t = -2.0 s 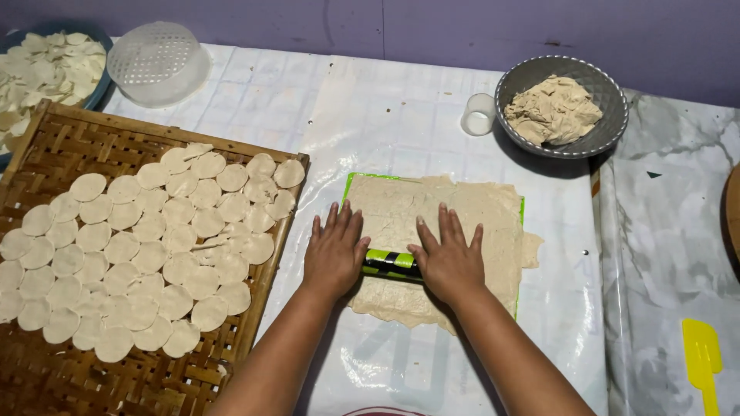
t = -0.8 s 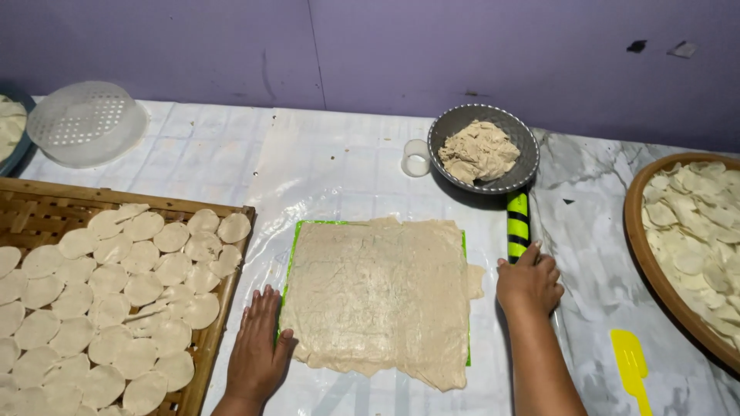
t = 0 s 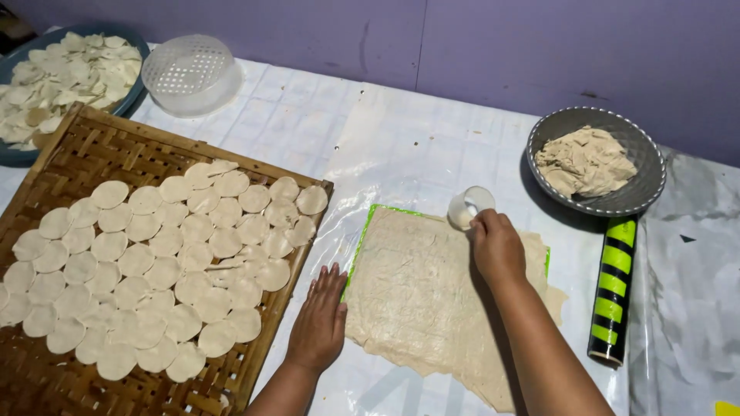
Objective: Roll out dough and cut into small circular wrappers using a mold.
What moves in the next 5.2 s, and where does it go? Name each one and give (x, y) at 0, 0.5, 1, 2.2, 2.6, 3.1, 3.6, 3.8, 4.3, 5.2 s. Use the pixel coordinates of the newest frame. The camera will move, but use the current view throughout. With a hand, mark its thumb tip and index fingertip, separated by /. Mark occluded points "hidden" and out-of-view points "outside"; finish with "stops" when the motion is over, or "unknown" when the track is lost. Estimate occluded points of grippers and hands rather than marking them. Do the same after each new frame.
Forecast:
small clear round cutter mold: (471, 208) (373, 307) (358, 312) (357, 306) (398, 322) (392, 320) (392, 320) (412, 322) (433, 336) (432, 338)
left hand: (342, 303)/(344, 272) (331, 297)/(339, 269) stops
right hand: (477, 223)/(480, 220) (384, 329)/(386, 318) (368, 334)/(376, 325) (342, 307)/(357, 283) (385, 317)/(401, 300) (373, 319)/(391, 300) (373, 321)/(390, 299) (403, 311)/(415, 297) (414, 335)/(431, 317) (418, 330)/(432, 315)

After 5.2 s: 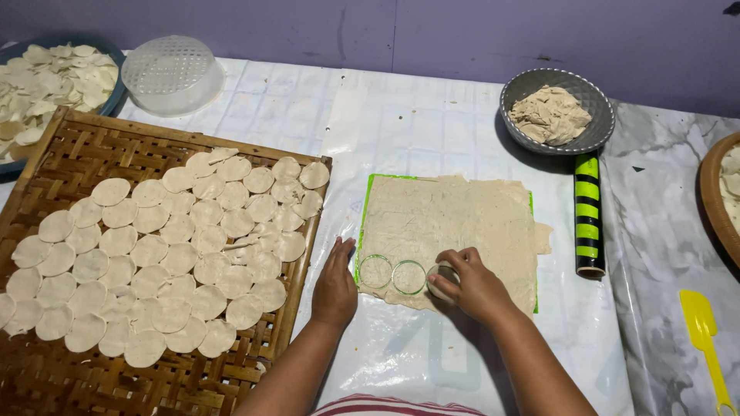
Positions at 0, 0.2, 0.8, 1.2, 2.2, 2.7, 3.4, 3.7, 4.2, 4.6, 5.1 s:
small clear round cutter mold: (444, 281) (481, 273) (481, 283) (480, 283) (521, 291) (521, 291) (522, 288) (422, 244) (383, 234) (382, 235) (391, 231)
right hand: (430, 277)/(439, 265) (471, 266)/(479, 252) (467, 282)/(477, 269) (466, 281)/(476, 268) (508, 286)/(520, 273) (508, 286)/(518, 274) (508, 274)/(523, 264) (408, 244)/(418, 227) (367, 238)/(376, 222) (367, 238)/(374, 221) (378, 229)/(388, 215)

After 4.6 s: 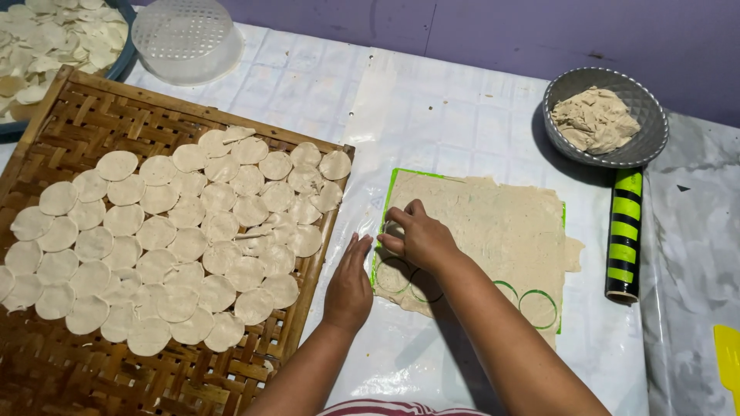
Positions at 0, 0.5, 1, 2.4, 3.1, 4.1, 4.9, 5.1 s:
small clear round cutter mold: (397, 235) (407, 232) (433, 245) (464, 257) (463, 257) (501, 259) (503, 259) (543, 265)
right hand: (380, 237)/(389, 219) (394, 229)/(405, 214) (416, 244)/(427, 231) (449, 255)/(461, 238) (448, 254)/(458, 242) (485, 256)/(497, 243) (497, 250)/(506, 241) (531, 255)/(544, 244)

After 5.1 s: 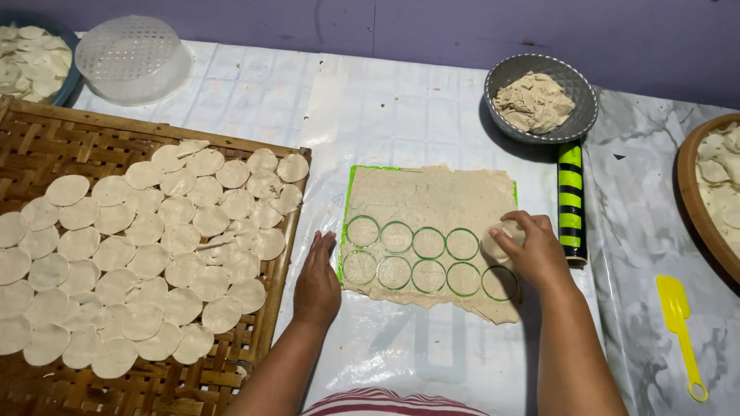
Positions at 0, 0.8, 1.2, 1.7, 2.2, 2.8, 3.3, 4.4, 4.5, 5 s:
small clear round cutter mold: (503, 240) (497, 248) (497, 247) (401, 211) (364, 197) (362, 198) (391, 198) (398, 201) (416, 196) (426, 207)
right hand: (491, 232)/(502, 221) (484, 240)/(496, 231) (486, 237)/(498, 228) (388, 209)/(400, 193) (349, 200)/(357, 183) (347, 200)/(356, 186) (376, 194)/(388, 179) (386, 194)/(396, 183) (400, 191)/(412, 179) (411, 206)/(423, 194)

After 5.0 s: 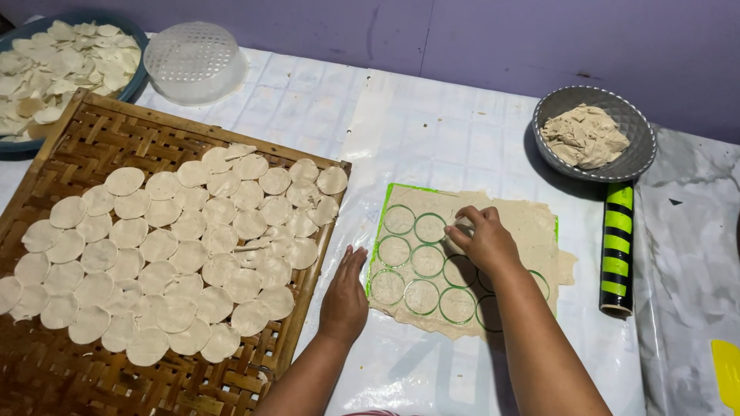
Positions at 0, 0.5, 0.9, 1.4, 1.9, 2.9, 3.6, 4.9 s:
small clear round cutter mold: (461, 232) (460, 231) (483, 230) (496, 240) (496, 241) (529, 249) (577, 233) (540, 218)
right hand: (446, 230)/(459, 218) (447, 229)/(459, 217) (469, 222)/(482, 212) (482, 234)/(495, 225) (484, 231)/(495, 225) (517, 241)/(530, 235) (572, 215)/(585, 211) (530, 203)/(544, 196)

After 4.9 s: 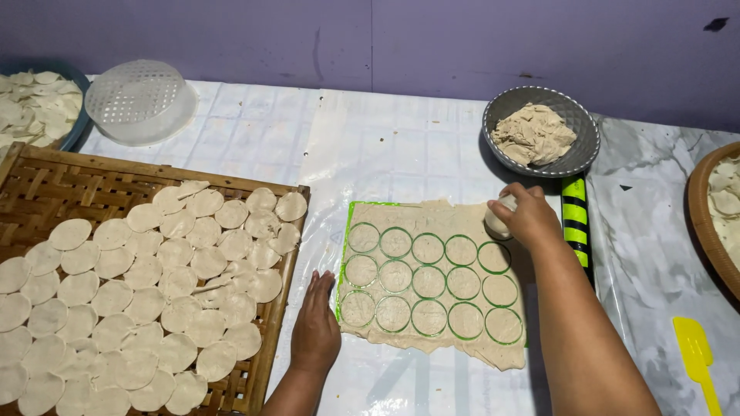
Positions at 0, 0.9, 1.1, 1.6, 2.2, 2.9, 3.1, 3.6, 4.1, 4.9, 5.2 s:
small clear round cutter mold: (501, 218) (467, 217) (465, 216) (450, 214) (435, 218) (436, 219) (430, 215) (411, 214) (454, 178) stops
right hand: (488, 205)/(502, 196) (457, 210)/(467, 201) (455, 209)/(466, 202) (438, 209)/(450, 197) (423, 215)/(435, 205) (422, 212)/(435, 202) (418, 207)/(430, 196) (399, 207)/(411, 194) (443, 186)/(462, 152) (701, 381)/(728, 388) (693, 386)/(711, 388)

